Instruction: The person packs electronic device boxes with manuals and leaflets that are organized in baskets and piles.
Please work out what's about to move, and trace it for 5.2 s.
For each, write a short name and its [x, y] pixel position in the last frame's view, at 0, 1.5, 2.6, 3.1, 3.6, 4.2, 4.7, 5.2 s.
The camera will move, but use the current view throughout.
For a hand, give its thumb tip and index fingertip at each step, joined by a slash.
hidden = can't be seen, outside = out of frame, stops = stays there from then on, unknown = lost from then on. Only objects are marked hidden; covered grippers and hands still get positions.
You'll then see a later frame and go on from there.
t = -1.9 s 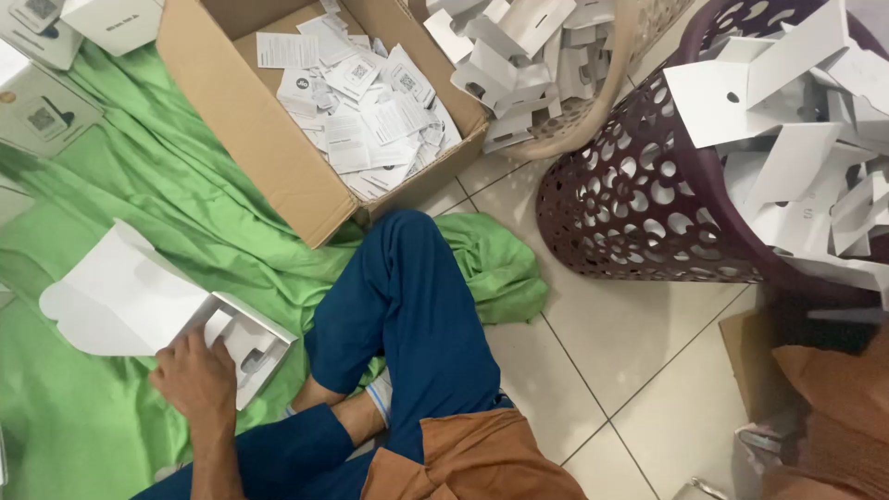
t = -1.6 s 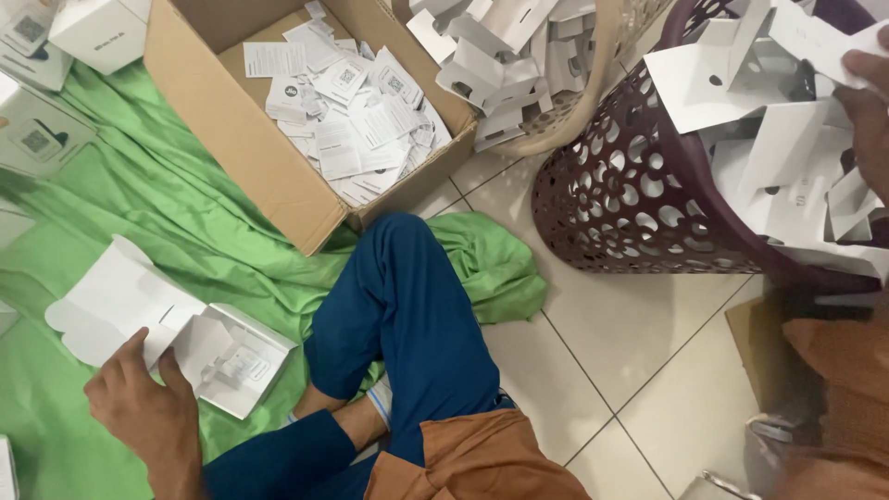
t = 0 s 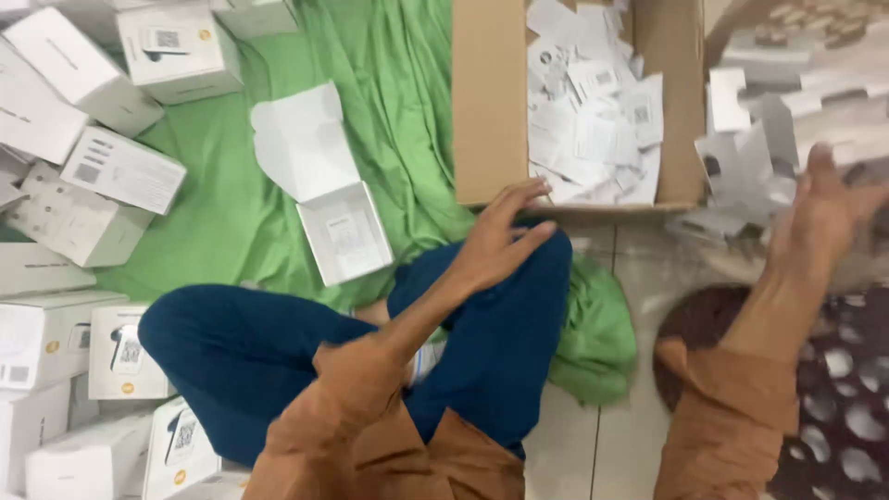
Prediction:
white device box: [331, 208] [266, 227] [288, 210] [288, 210] [273, 239] [303, 213] [325, 261] [326, 263]
white paper leaflets: [346, 233] [330, 237] [641, 140] [543, 111] stops
left hand: [519, 209]/[511, 174] [276, 252]/[260, 227] [566, 172]/[572, 114] [246, 230]/[249, 227] [254, 236]/[243, 224] [271, 268]/[271, 243] [279, 279]/[276, 262] [300, 280]/[284, 252]
right hand: [806, 145]/[864, 133] [328, 287]/[303, 249] [588, 117]/[611, 107] [378, 163]/[379, 147] [326, 206]/[311, 189] [361, 292]/[346, 218] [355, 308]/[356, 247] [363, 284]/[358, 234]

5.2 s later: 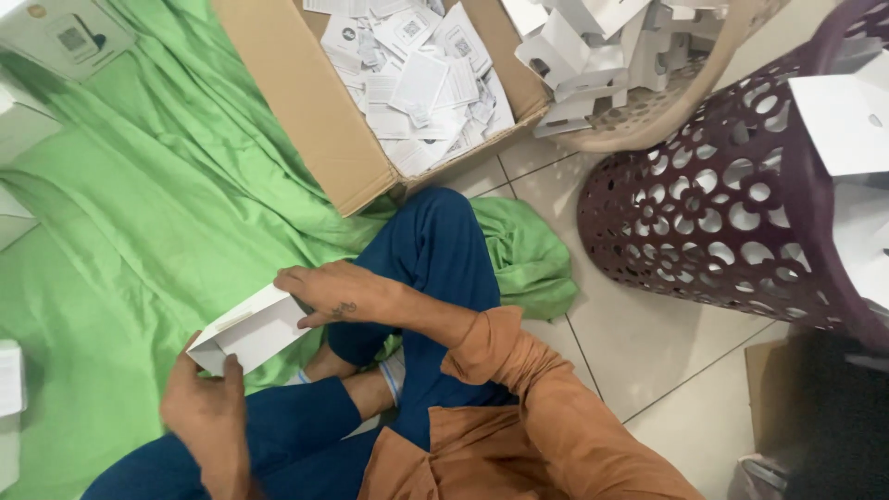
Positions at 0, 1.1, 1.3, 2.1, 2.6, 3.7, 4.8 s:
white device box: [253, 331] [214, 333] [203, 336] [213, 336] [249, 345] hidden hidden
white device box: outside outside outside outside outside outside [265, 270]
left hand: [232, 352]/[201, 330] [216, 348]/[189, 329] [211, 351]/[177, 330] [254, 367]/[195, 336] [264, 348]/[227, 324] outside [198, 346]/[183, 339]
right hand: [304, 326]/[278, 278] [289, 327]/[262, 281] [277, 327]/[254, 280] [308, 336]/[258, 281] [315, 333]/[259, 280] outside [296, 224]/[284, 230]

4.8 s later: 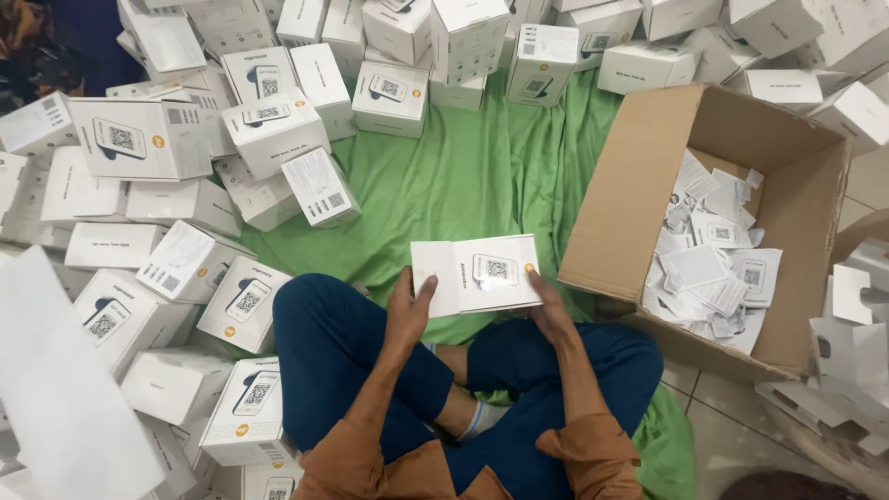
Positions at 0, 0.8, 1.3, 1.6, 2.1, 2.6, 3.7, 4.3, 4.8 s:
white device box: [479, 275] [480, 246] [448, 244] [447, 241] [455, 243] [455, 243] [455, 243] [455, 243] [464, 246]
flat white cardboard insert: hidden [464, 263] [436, 274] [434, 270] [475, 276] [621, 367] outside hidden hidden
left hand: [437, 277]/[426, 264] [465, 314]/[464, 275] [427, 322]/[426, 303] [414, 299]/[405, 269] [453, 285]/[439, 236] [592, 365]/[609, 297] outside [720, 416]/[744, 392] [447, 298]/[454, 271]
right hand: [536, 271]/[518, 266] [536, 210]/[581, 196] [455, 303]/[455, 240] [461, 291]/[454, 245] [481, 312]/[498, 248] [613, 417]/[677, 375] outside outside [466, 279]/[464, 252]

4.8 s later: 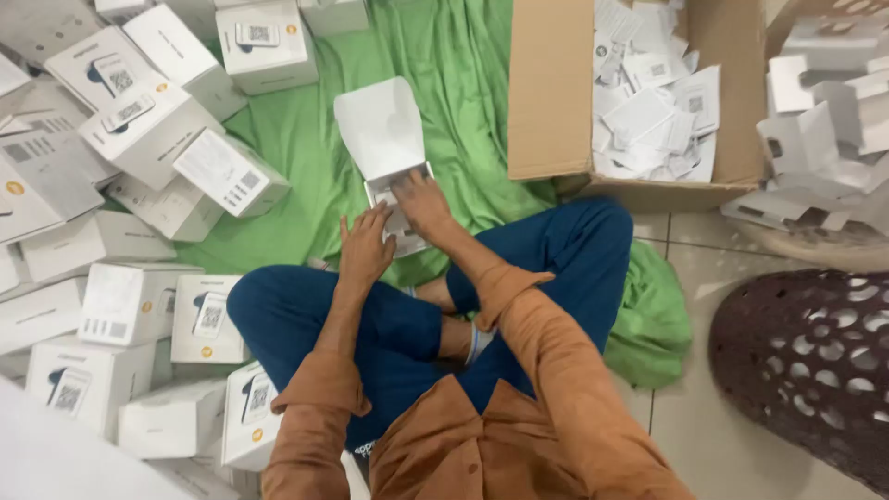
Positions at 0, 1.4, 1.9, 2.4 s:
white device box: [393, 178] [407, 161] stops
folded white cardboard tray: [403, 211] outside outside hidden
left hand: [392, 237]/[388, 207] [478, 224]/[474, 184] [413, 243]/[409, 212] [473, 241]/[472, 209]
right hand: [406, 211]/[393, 183] [860, 146]/outside [754, 113]/[757, 88] unknown

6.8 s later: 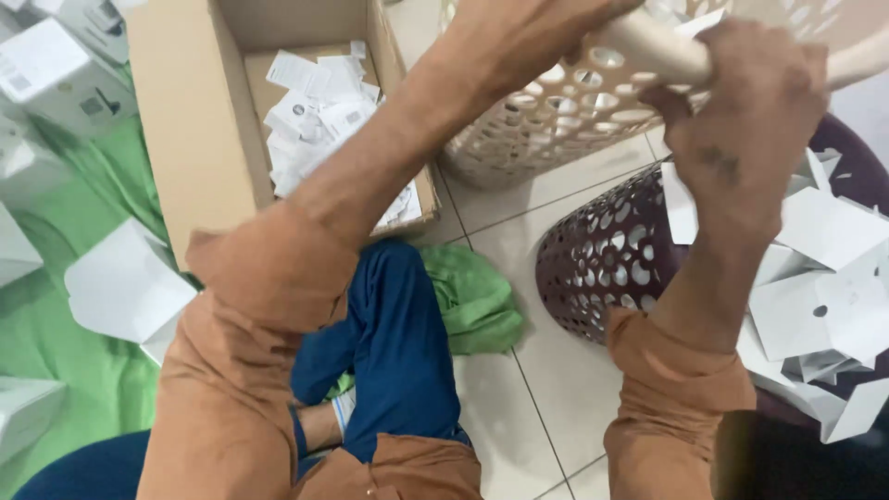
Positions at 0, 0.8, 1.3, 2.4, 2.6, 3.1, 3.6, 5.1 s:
white device box: [136, 299] [136, 299] [136, 299] [136, 299] [136, 299] [171, 339] [170, 333] [169, 308]
white leaflet with round logo: hidden [224, 329] [224, 329] [224, 329] [224, 329] [227, 353] [227, 332] [386, 185]
beige plastic basket: [625, 69] [578, 58] [546, 65] [339, 209] stops
brown cardboard carton of leaflets: [285, 125] [285, 125] [296, 144] [342, 167] stops
right hand: [656, 109]/[701, 71] [551, 152]/[552, 144] [526, 172]/[530, 161] [373, 271]/[378, 259] [220, 360]/[214, 342] [210, 384]/[172, 358] [213, 368]/[197, 346] [185, 291]/[171, 282]

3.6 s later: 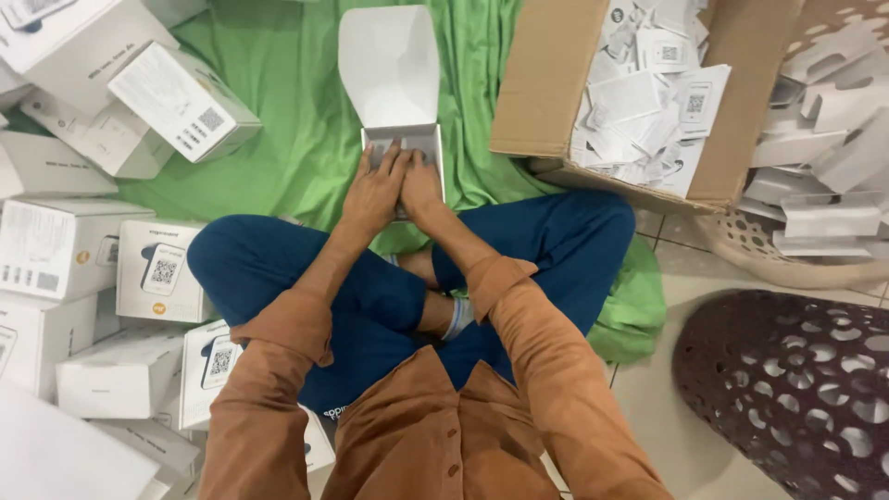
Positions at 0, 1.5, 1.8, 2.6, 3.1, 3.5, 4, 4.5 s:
white device box: [399, 136] [425, 115] [425, 177] [463, 161] [461, 151] [462, 162] [458, 162] [462, 213]
white leaflet with round logo: [410, 164] [668, 142] stops
left hand: [394, 191]/[406, 153] [381, 123]/[382, 92] [386, 179]/[388, 136] [434, 161]/[413, 155] [419, 170]/[411, 127] [422, 193]/[423, 145] [429, 185]/[420, 138] [477, 288]/[467, 273]
right hand: [397, 190]/[397, 161] [465, 113]/[456, 96] [464, 175]/[457, 155] [489, 198]/[500, 131] [490, 187]/[498, 124] [487, 223]/[485, 148] [487, 217]/[481, 152] [545, 295]/[546, 268]

